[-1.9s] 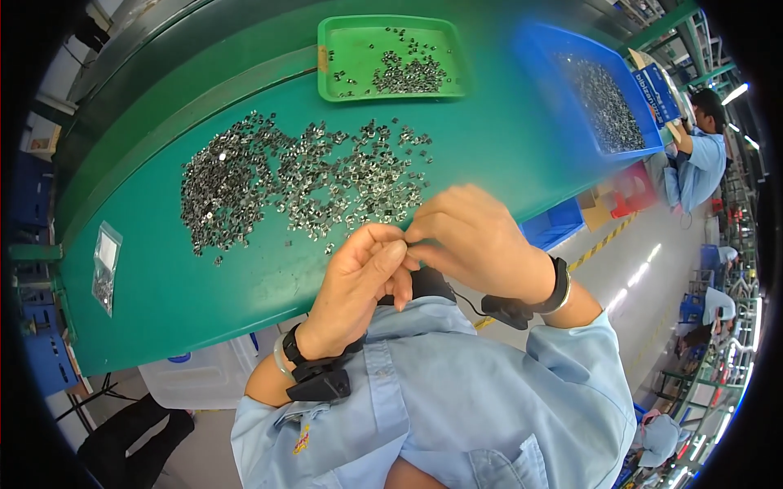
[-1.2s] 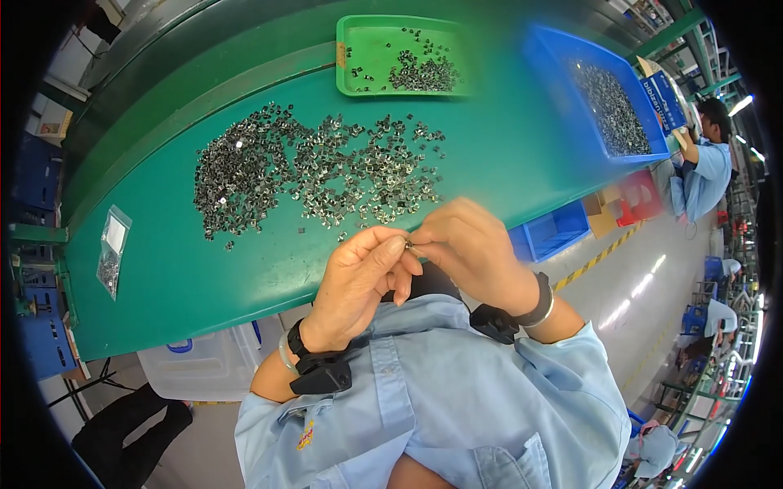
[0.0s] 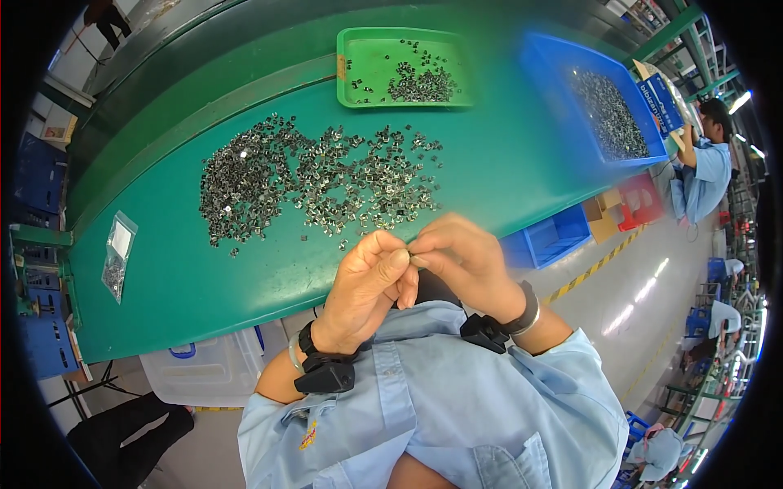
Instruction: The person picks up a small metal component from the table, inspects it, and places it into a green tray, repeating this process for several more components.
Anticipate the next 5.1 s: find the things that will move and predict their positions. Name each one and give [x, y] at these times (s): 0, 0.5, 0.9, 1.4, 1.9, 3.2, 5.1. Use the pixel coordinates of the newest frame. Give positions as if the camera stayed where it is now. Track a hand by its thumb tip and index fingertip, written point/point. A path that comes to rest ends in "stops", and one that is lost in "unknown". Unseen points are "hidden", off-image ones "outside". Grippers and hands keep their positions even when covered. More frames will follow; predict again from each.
left hand: [397, 251]/[405, 257] [399, 247]/[409, 253] [399, 252]/[406, 256] [402, 250]/[408, 261] [404, 244]/[410, 257] [392, 241]/[411, 234] [391, 235]/[407, 235]
right hand: [417, 261]/[418, 248] [422, 258]/[426, 247] [420, 263]/[424, 254] [424, 266]/[426, 257] [428, 260]/[430, 253] [453, 104]/[453, 98] [418, 245]/[418, 233]

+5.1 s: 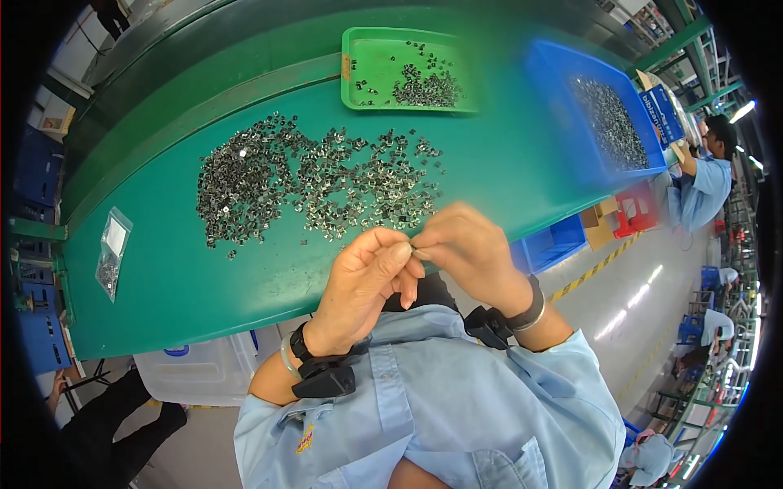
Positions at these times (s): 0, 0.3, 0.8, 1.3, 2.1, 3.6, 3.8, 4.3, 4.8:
small metal component: hidden hidden hidden hidden hidden hidden [441, 154] [457, 156] [405, 236]
left hand: [394, 242]/[409, 242] [397, 247]/[409, 249] [399, 250]/[404, 256] [404, 249]/[407, 254] [396, 255]/[401, 260] [387, 242]/[404, 241] [387, 241]/[404, 240] [395, 241]/[406, 237] [395, 239]/[406, 233]
right hand: [420, 253]/[422, 241] [418, 255]/[421, 243] [416, 260]/[420, 250] [420, 259]/[425, 249] [414, 268]/[419, 258] [452, 153]/[450, 139] [453, 160]/[451, 148] [466, 162]/[465, 154] [417, 246]/[416, 231]

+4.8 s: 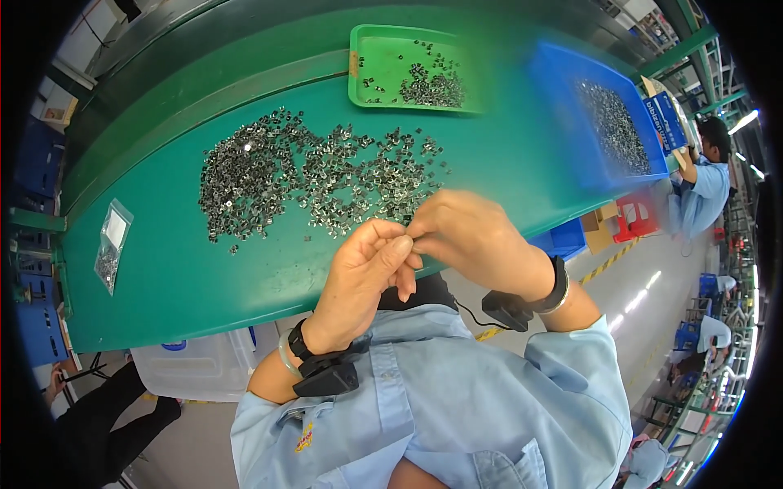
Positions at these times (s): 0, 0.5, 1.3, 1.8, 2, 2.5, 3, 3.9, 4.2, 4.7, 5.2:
small metal component: [409, 236] [404, 247] [409, 253] [414, 255] [414, 254] [416, 264] [416, 262] hidden hidden hidden hidden
small metal component: [448, 171] [448, 171] [448, 171] [448, 171] [448, 171] [448, 171] [448, 171] [448, 171] [448, 170] [446, 198] [415, 245]
left hand: [399, 239]/[410, 233] [389, 245]/[406, 242] [398, 251]/[407, 256] [403, 253]/[407, 261] [401, 250]/[407, 258] [399, 257]/[405, 263] [403, 255]/[410, 261] [394, 247]/[413, 240] [399, 255]/[416, 247] [406, 242]/[423, 239] [399, 245]/[413, 240]
right hand: [421, 246]/[420, 231] [415, 254]/[416, 242] [417, 259]/[418, 246] [418, 258]/[421, 247] [419, 260]/[423, 249] [420, 269]/[424, 260] [423, 268]/[424, 260] [476, 89]/[475, 88] [463, 169]/[465, 158] [451, 212]/[455, 196] [420, 254]/[426, 239]

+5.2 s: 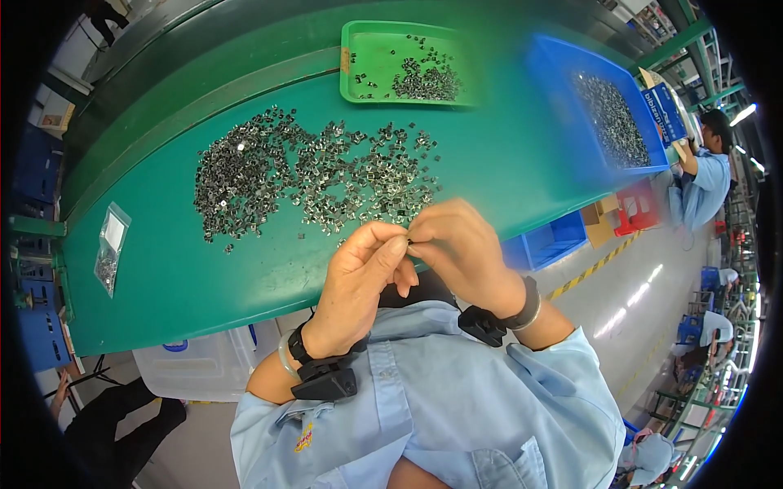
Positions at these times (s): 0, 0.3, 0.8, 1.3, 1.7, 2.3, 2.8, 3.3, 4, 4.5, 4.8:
small metal component: [409, 240] [409, 245] [410, 240] [407, 244] [407, 246] [414, 251] [415, 255] [419, 257] [447, 152] hidden hidden
right hand: [415, 249]/[420, 234] [415, 251]/[420, 237] [414, 249]/[419, 232] [415, 250]/[419, 237] [415, 253]/[420, 243] [418, 256]/[420, 245] [418, 259]/[423, 247] [422, 262]/[425, 252] [451, 154]/[453, 143] [453, 156]/[452, 144] [447, 174]/[447, 160]

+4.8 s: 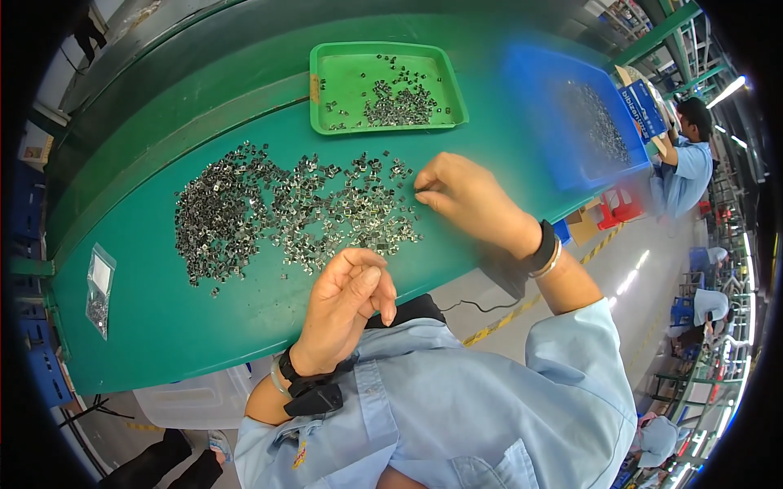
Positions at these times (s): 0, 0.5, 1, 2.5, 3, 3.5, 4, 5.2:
small metal component: [416, 191] [393, 268] [390, 280] [398, 287] [395, 284] [395, 262] [419, 123] hidden
left hand: [370, 269]/[384, 262] [380, 271]/[393, 268] [379, 275]/[390, 276] [378, 278]/[391, 283] [379, 276]/[384, 286] [376, 260]/[390, 268] [373, 264]/[388, 258] [369, 272]/[386, 265]
right hand: [425, 201]/[424, 186] [405, 276]/[407, 261] [403, 286]/[404, 274] [406, 287]/[408, 280] [400, 288]/[402, 279] [407, 260]/[412, 251] [430, 122]/[430, 110] [393, 275]/[396, 263]

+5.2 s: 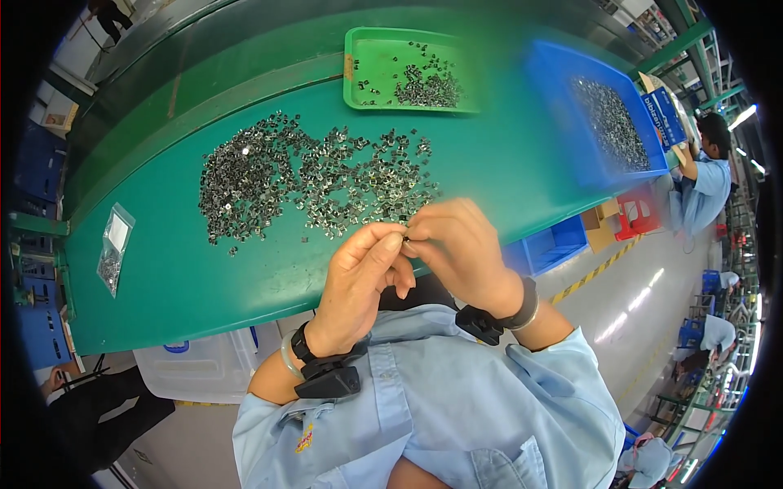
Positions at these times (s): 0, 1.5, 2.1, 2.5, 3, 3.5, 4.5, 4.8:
small metal component: [405, 237] [413, 252] [415, 254] [410, 253] [416, 248] [413, 247] hidden hidden
small metal component: hidden hidden hidden hidden hidden hidden [447, 191] [433, 221]
left hand: [389, 237]/[407, 234] [402, 248]/[407, 257] [396, 242]/[410, 250] [398, 248]/[407, 256] [397, 242]/[412, 246] [399, 244]/[412, 241] [389, 241]/[406, 232] [403, 237]/[419, 229]
right hand: [413, 245]/[417, 230] [419, 260]/[422, 246] [421, 258]/[426, 248] [416, 260]/[421, 250] [420, 252]/[427, 243] [419, 250]/[424, 238] [451, 205]/[453, 189] [434, 229]/[440, 211]

